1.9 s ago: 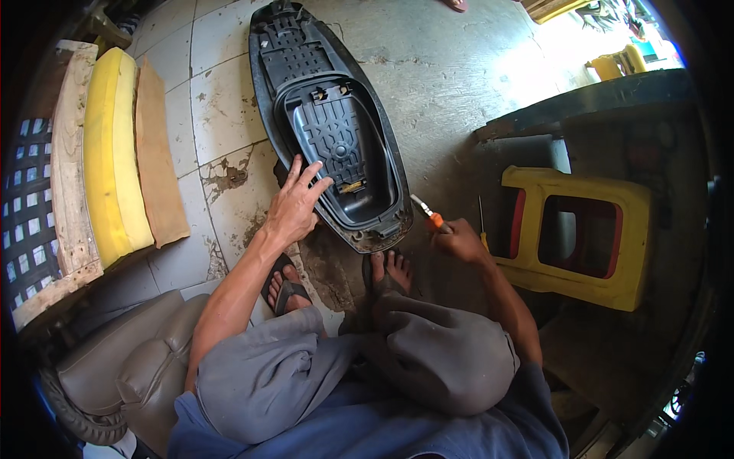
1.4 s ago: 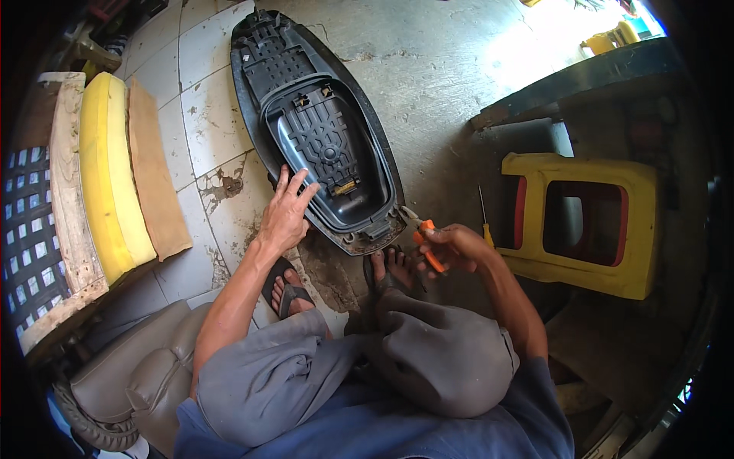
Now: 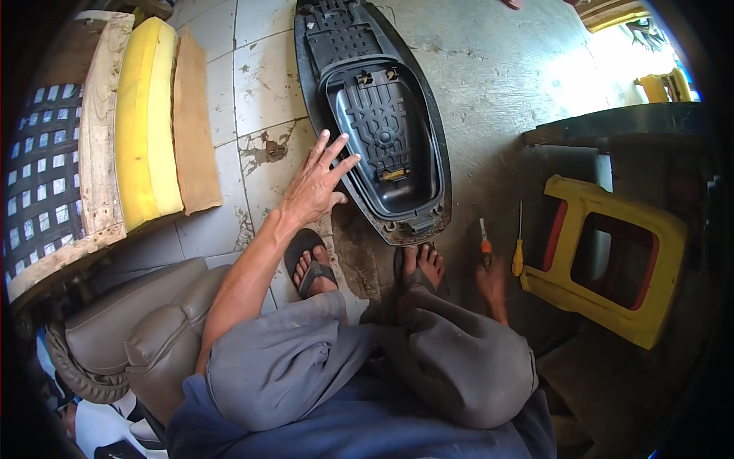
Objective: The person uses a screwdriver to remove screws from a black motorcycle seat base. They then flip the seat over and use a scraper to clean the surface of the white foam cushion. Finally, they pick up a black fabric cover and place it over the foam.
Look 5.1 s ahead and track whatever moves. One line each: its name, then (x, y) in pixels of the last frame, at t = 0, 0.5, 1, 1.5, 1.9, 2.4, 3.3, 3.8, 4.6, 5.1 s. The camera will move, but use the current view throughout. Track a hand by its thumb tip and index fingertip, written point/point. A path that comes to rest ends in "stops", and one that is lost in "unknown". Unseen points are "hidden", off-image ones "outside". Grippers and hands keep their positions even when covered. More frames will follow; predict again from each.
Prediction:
motorcycle seat with black base and white foam: (373, 118) (391, 117) (389, 114) (385, 112) (362, 113) (351, 106) (350, 101) (350, 105) stops
orange-handled pliers: (485, 244) (489, 239) (455, 244) (485, 271) (497, 267) stops
thin metal screwdriver: (446, 281) (446, 281) (446, 281) (446, 281) (436, 253) (486, 215) (467, 203) (464, 202) (463, 217) (464, 206)
left hand: (336, 195)/(359, 157) (404, 205)/(409, 176) (399, 211)/(406, 178) (379, 197)/(390, 161) (323, 177)/(349, 155) (330, 174)/(361, 149) (340, 178)/(366, 170) stops
right hand: (478, 265)/(481, 260) (484, 268)/(489, 246) (461, 266)/(458, 264) (473, 290)/(483, 280) (436, 290)/(442, 280) (480, 242)/(481, 229) (470, 220)/(468, 210) (458, 231)/(456, 228) (462, 237)/(463, 224) (464, 230)/(467, 228)

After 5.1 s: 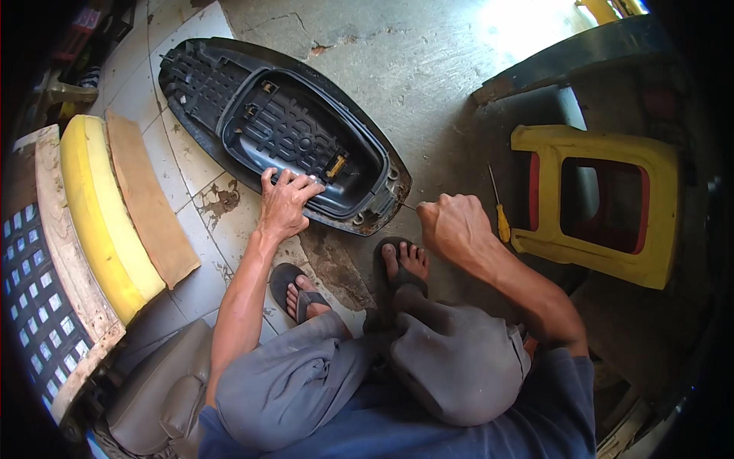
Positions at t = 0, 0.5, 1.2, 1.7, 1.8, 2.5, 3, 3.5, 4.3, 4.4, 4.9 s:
thin metal screwdriver: (413, 209) (410, 224) (411, 219) (404, 217) (408, 217) (403, 221) (398, 222) (405, 221) (403, 224) (407, 227) (397, 221)
left hand: (298, 207)/(320, 189) (298, 207)/(318, 189) (305, 202)/(325, 182) (306, 204)/(324, 185) (307, 204)/(327, 185) (302, 198)/(326, 180) (306, 199)/(325, 181) (308, 195)/(330, 180) stops
right hand: (429, 224)/(433, 220) (423, 236)/(429, 231) (429, 236)/(421, 221) (422, 244)/(431, 233) (423, 241)/(431, 231) (425, 230)/(416, 221) (409, 246)/(409, 230) (423, 229)/(420, 217) (406, 240)/(397, 233) (419, 241)/(417, 224) (410, 238)/(407, 223)

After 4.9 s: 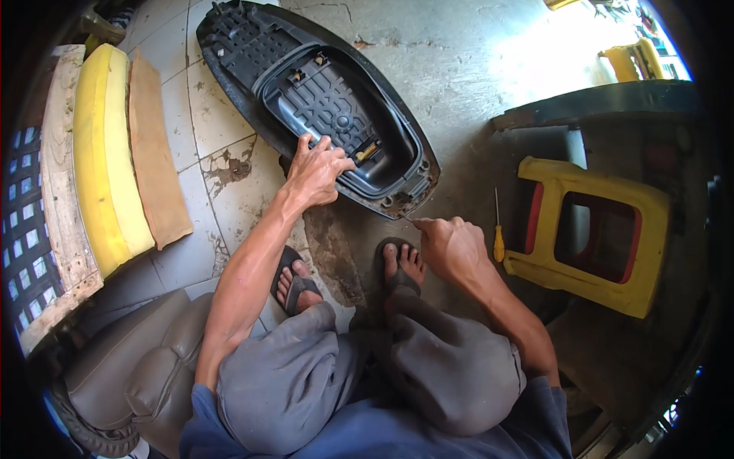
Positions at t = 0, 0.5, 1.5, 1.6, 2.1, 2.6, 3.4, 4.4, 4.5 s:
orange-handled pliers: (473, 263) (473, 263) (473, 263) (473, 263) (470, 266) (453, 199) (445, 200) (458, 210) (451, 203)
thin metal screwdriver: (413, 221) (415, 231) (417, 224) (424, 230) (440, 264) stops
left hand: (325, 177)/(348, 170) (326, 175)/(349, 168) (333, 175)/(355, 165) (339, 172)/(359, 165) (313, 188)/(343, 179) (310, 190)/(339, 180) stops
right hand: (421, 240)/(419, 226) (425, 249)/(421, 229) (417, 251)/(421, 228) (428, 255)/(429, 236) (464, 274)/(480, 249) (461, 210)/(463, 195) (463, 205)/(461, 198) (468, 223)/(470, 216) (466, 216)/(464, 208)

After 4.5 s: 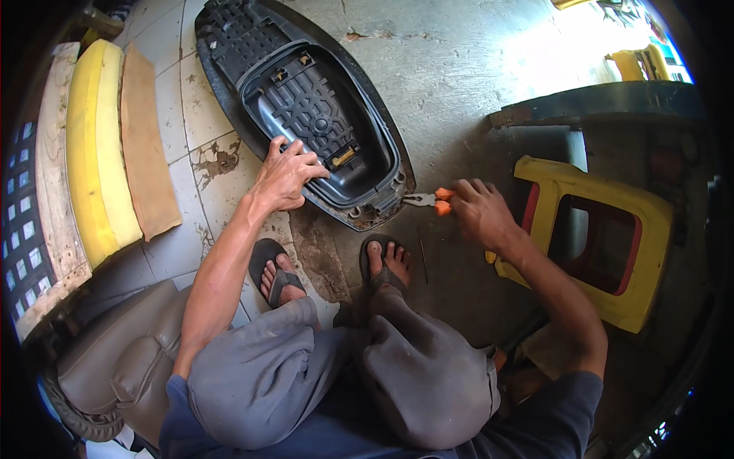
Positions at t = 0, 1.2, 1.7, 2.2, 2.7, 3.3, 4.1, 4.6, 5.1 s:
motorcycle seat with black base and white foam: (303, 108) (306, 107) (308, 105) (307, 106) (312, 101) (325, 94) stops
orange-handled pliers: (439, 201) (417, 222) (420, 219) (405, 222) (421, 244) (441, 214) (428, 226) (434, 203) (432, 210)
left hand: (293, 187)/(323, 176) (294, 184)/(322, 177) (294, 181)/(324, 173) (295, 182)/(322, 176) (307, 168)/(329, 166) (354, 185)/(367, 140) (337, 181)/(359, 156) (339, 183)/(359, 155) (338, 187)/(356, 157)
right hand: (455, 215)/(454, 206) (433, 238)/(432, 225) (419, 240)/(422, 233) (423, 238)/(420, 226) (413, 264)/(413, 257) (430, 242)/(421, 224) (429, 248)/(417, 247) (452, 217)/(446, 206) (444, 228)/(445, 226)

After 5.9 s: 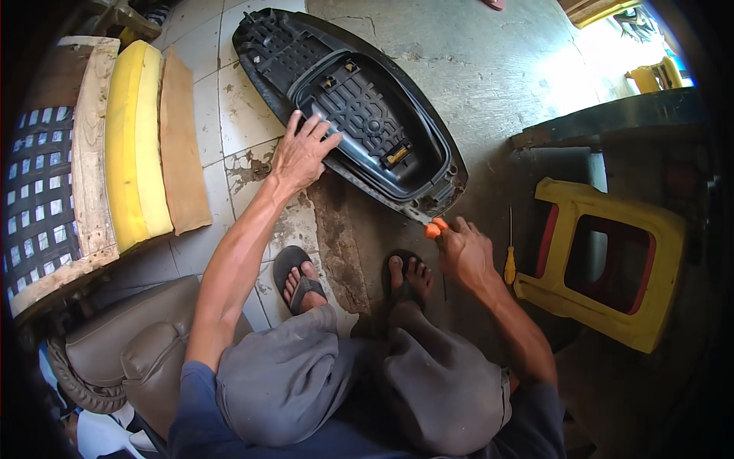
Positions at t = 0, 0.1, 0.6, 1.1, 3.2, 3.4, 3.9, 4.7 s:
motorcycle seat with black base and white foam: (350, 110) (351, 108) (353, 125) (338, 128) (325, 133) (345, 143) (347, 118) (302, 135)
orange-handled pliers: (432, 227) (433, 222) (452, 199) (383, 191) hidden hidden (498, 250) (498, 250)
left hand: (321, 160)/(343, 134) (327, 165)/(341, 138) (390, 179)/(379, 143) (288, 157)/(272, 138) (203, 84)/(233, 50) (213, 116)/(232, 104) (269, 74)/(251, 95) (284, 55)/(269, 64)
right hand: (443, 244)/(442, 238) (440, 242)/(439, 235) (450, 224)/(451, 220) (395, 219)/(396, 203) (522, 228)/(503, 213) (501, 206)/(488, 202) (464, 226)/(470, 225) (364, 281)/(379, 242)

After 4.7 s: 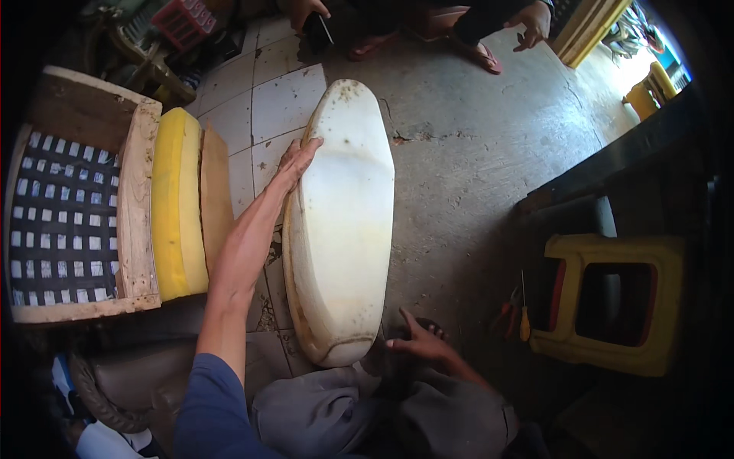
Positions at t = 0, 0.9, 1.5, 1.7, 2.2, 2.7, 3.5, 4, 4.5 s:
motorcycle seat with black base and white foam: (341, 218) (417, 234) (409, 227) (435, 244) stops
left hand: (323, 139)/(309, 144) (366, 217)/(366, 188) (334, 217)/(334, 191) (343, 227)/(345, 202) (496, 276)/(511, 259) (574, 305)/(581, 291) (469, 173)/(462, 165) (417, 184)/(410, 186) (369, 183)/(365, 168)
right hand: (391, 348)/(406, 313) (428, 309)/(429, 290) (495, 334)/(503, 317) (524, 428)/(536, 418) outside outside outside unknown

